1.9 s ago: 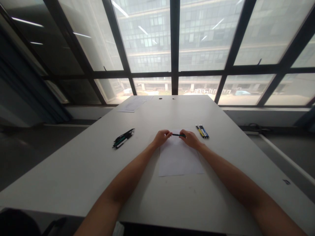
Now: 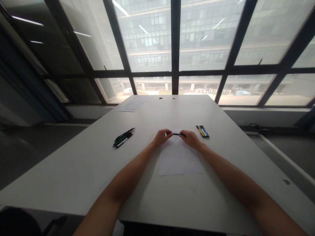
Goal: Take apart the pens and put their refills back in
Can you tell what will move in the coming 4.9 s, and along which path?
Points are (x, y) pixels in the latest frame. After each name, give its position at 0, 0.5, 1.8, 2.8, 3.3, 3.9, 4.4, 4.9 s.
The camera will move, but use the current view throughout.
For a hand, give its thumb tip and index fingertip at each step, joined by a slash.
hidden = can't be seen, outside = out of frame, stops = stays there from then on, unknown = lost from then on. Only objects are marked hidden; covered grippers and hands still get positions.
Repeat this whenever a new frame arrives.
dark green retractable pen: (178, 134) (178, 135) (178, 134) (178, 134) (178, 135) (181, 130) (191, 132) (191, 135)
right hand: (180, 136)/(180, 136) (181, 137)/(181, 135) (180, 137)/(180, 135) (180, 136)/(180, 136) (180, 136)/(180, 137) (185, 129)/(184, 127) (197, 122)/(196, 126) (197, 123)/(196, 130)

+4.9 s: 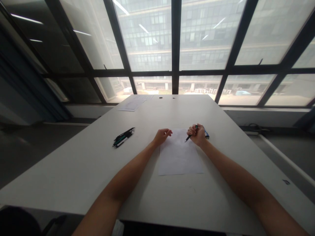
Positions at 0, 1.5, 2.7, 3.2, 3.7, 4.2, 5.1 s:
dark green retractable pen: (191, 134) (188, 130) (189, 130) (192, 131) (192, 130) (199, 121) (197, 127)
left hand: (171, 130)/(172, 134) (172, 137)/(174, 135) stops
right hand: (197, 122)/(196, 130) (185, 127)/(185, 129) (184, 129)/(184, 128) (198, 121)/(196, 126) (198, 120)/(193, 124) (199, 119)/(197, 120) (198, 130)/(194, 126)

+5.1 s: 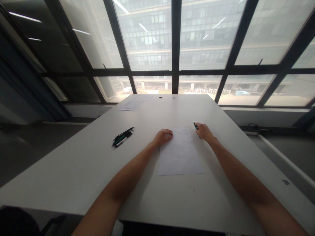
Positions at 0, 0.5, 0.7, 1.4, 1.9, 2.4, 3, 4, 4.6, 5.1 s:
teal and black retractable pen: (123, 137) (123, 137) (123, 137) (123, 137) (123, 137) (123, 137) (123, 137) hidden (126, 135) (148, 127)
left hand: (171, 137)/(173, 136) (172, 136)/(173, 136) (171, 137)/(173, 136) (172, 137)/(173, 136) (172, 136)/(173, 135) (171, 134)/(173, 133) (161, 128)/(162, 127) (133, 133)/(130, 132) (133, 128)/(130, 129) (147, 117)/(144, 120)
right hand: (197, 130)/(194, 126) (196, 130)/(196, 130) (197, 129)/(197, 129) (198, 129)/(203, 123) (198, 124)/(199, 121) (184, 134)/(182, 135) stops

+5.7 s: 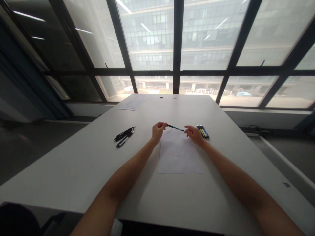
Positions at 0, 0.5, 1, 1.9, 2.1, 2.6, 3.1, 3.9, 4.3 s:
teal and black retractable pen: (175, 128) (179, 129) (180, 129) (179, 130) stops
left hand: (167, 123)/(166, 125) (171, 129)/(170, 129) (171, 130)/(170, 128) (171, 129)/(171, 132) (171, 129)/(171, 133) (171, 129)/(170, 133) stops
right hand: (185, 131)/(184, 127) (188, 130)/(187, 128) (188, 130)/(186, 130) (188, 129)/(189, 134) (187, 129)/(190, 136) (185, 132)/(185, 132) (185, 133)/(185, 133) (187, 131)/(186, 134) (186, 132)/(184, 131)

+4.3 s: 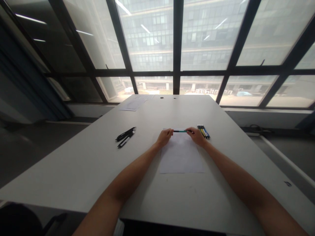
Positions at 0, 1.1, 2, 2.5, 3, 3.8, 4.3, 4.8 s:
left hand: (173, 130)/(172, 135) (174, 132)/(174, 132) (174, 133)/(174, 132) (174, 132)/(174, 135) (175, 133)/(175, 130) (174, 131)/(173, 136) (174, 133)/(175, 129) (175, 131)/(174, 133)

